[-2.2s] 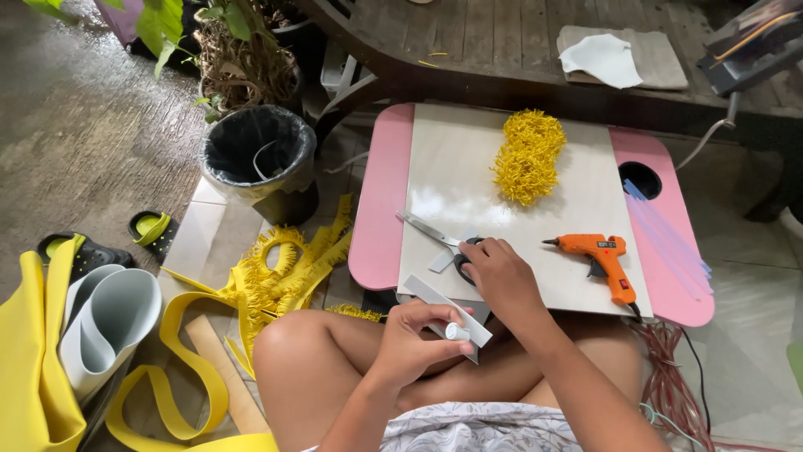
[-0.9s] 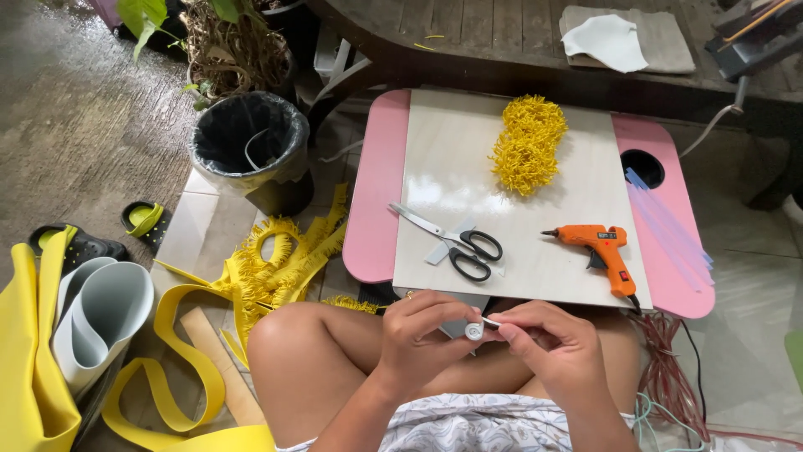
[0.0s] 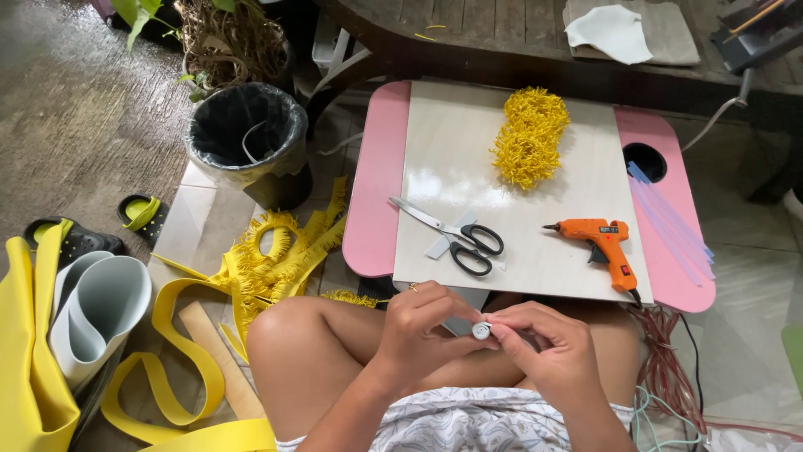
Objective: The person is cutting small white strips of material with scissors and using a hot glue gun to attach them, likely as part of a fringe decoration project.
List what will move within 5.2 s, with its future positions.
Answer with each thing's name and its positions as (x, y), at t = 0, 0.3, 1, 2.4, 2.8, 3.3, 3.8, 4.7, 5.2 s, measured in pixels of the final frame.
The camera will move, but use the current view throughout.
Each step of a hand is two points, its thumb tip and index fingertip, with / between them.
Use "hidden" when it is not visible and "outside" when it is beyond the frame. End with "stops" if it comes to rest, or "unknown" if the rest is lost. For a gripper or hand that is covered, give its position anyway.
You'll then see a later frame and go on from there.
orange hot glue gun: (604, 237) (604, 237) (604, 237) (604, 237) (604, 237) (604, 237) (604, 237) (641, 319) (597, 326)
small white foam roll: (481, 330) (482, 331) (483, 330) (486, 322) (479, 311) (475, 295) (496, 302) (504, 309) (496, 311)
white foam strip: (517, 334) (522, 339) (519, 335) (511, 334) (500, 318) (535, 326) (509, 337) (525, 324) (511, 327)
left hand: (487, 337)/(476, 320) (487, 335)/(477, 322) (486, 337)/(478, 321) (492, 331)/(471, 321) (488, 321)/(472, 307) (475, 302)/(483, 289) (501, 310)/(506, 294) (519, 327)/(512, 300) (509, 328)/(501, 302)
right hand: (497, 337)/(489, 327) (497, 338)/(490, 327) (498, 336)/(492, 329) (489, 342)/(489, 319) (500, 333)/(489, 308) (532, 306)/(541, 294) (603, 270)/(632, 251) (645, 338)/(616, 313) (598, 344)/(589, 324)

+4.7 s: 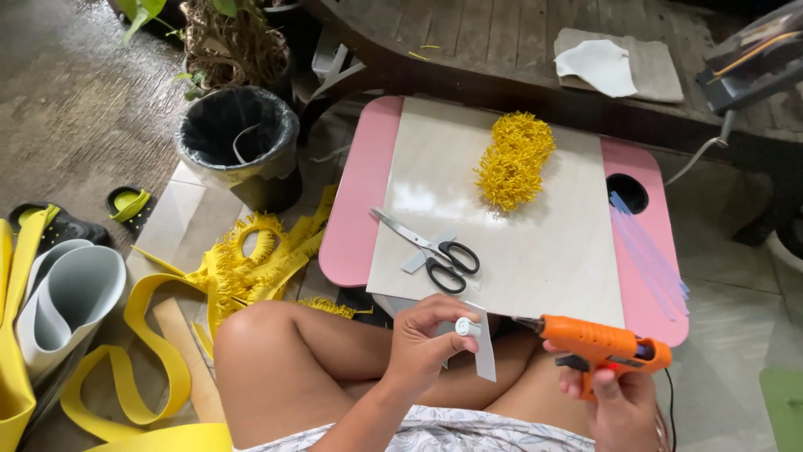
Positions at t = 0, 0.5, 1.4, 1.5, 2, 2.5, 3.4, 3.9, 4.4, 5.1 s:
orange hot glue gun: (602, 348) (561, 351) (564, 351) (562, 351) (563, 350) (563, 352) (552, 359) (545, 367) (522, 376) (596, 283)
small white foam roll: (465, 326) (456, 329) (451, 326) (452, 327) (452, 328) (453, 329) (452, 315) (449, 311) (444, 309) (407, 302)
white foam strip: (484, 344) (470, 345) (465, 341) (466, 340) (469, 340) (471, 339) (482, 345) (477, 345) (473, 347) (439, 329)
left hand: (479, 347)/(474, 319) (469, 346)/(462, 320) (466, 344)/(458, 318) (466, 345)/(457, 318) (465, 345)/(459, 318) (466, 345)/(459, 320) (461, 331)/(456, 305) (455, 325)/(452, 303) (449, 319)/(446, 301) (414, 313)/(413, 294)
right hand: (605, 367)/(581, 340) (561, 370)/(555, 348) (560, 371)/(559, 349) (559, 371)/(558, 349) (560, 373)/(559, 348) (555, 376)/(557, 334) (541, 377)/(554, 347) (526, 376)/(547, 345) (509, 379)/(534, 353) (587, 308)/(619, 299)

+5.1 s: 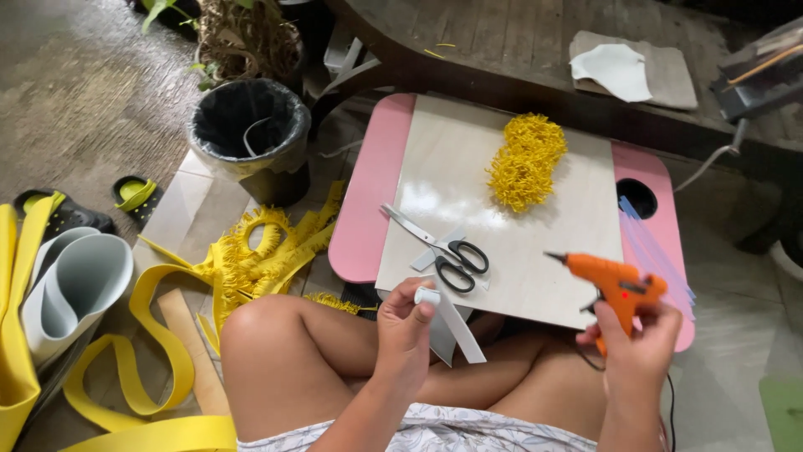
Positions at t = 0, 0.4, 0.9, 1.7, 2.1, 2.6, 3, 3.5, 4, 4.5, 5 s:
orange hot glue gun: (615, 285) (578, 263) (596, 261) stops
small white foam roll: (427, 296) (446, 319) (466, 333) (502, 363) (518, 372) (522, 372) (524, 374) (526, 375) (522, 378) stops
white foam strip: (458, 325) (472, 339) (484, 338) (543, 358) (545, 389) (544, 391) (539, 388) (540, 391) (544, 399) (539, 397) (533, 397)
left hand: (433, 308)/(431, 289) (456, 334)/(445, 313) (475, 349)/(464, 327) (514, 369)/(500, 362) (525, 377)/(515, 375) (528, 381)/(518, 377) stops
right hand: (604, 310)/(637, 302) (580, 275)/(596, 284) (477, 354)/(487, 317) (554, 379)/(555, 355) (534, 399)/(540, 377) (533, 401)/(538, 375) (532, 399)/(532, 375) (531, 399)/(532, 375) (529, 401)/(530, 377) (528, 400)/(530, 376) (531, 404)/(529, 384)

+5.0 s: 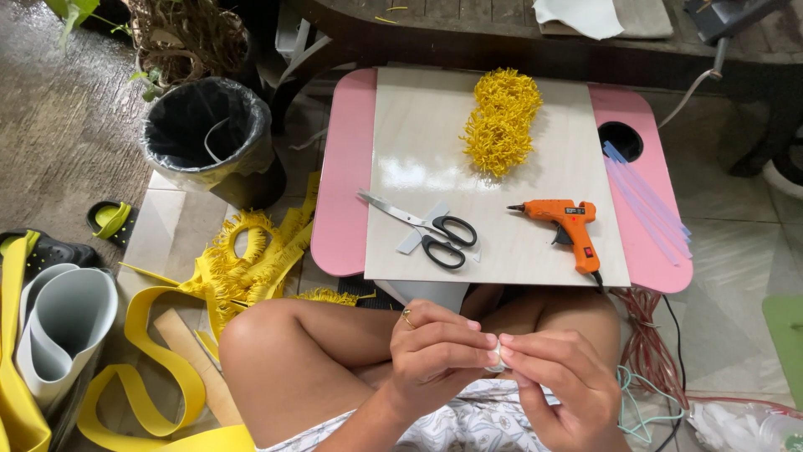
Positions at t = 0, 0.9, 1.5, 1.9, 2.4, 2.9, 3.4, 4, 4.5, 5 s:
small white foam roll: (496, 357) (479, 358) (478, 340) (479, 344) (480, 342) (476, 337) (468, 323) (466, 318) (473, 339) (494, 335)
white foam strip: (512, 369) (515, 399) (545, 373) (549, 356) (550, 357) (541, 363) (460, 310) (450, 306) (479, 330) (503, 338)
left hand: (504, 358)/(494, 359) (500, 380)/(470, 345) (495, 362)/(460, 343) (497, 372)/(460, 344) (500, 367)/(473, 339) (496, 363)/(467, 331) (467, 317)/(455, 307) (470, 322)/(446, 314) (476, 344)/(460, 329) (500, 341)/(482, 321)
right hand: (512, 376)/(505, 358) (505, 379)/(492, 351) (500, 362)/(486, 333) (484, 370)/(478, 338) (486, 366)/(485, 333) (477, 361)/(481, 330) (478, 341)/(469, 309) (467, 343)/(467, 304) (486, 342)/(486, 322) (499, 337)/(497, 324)

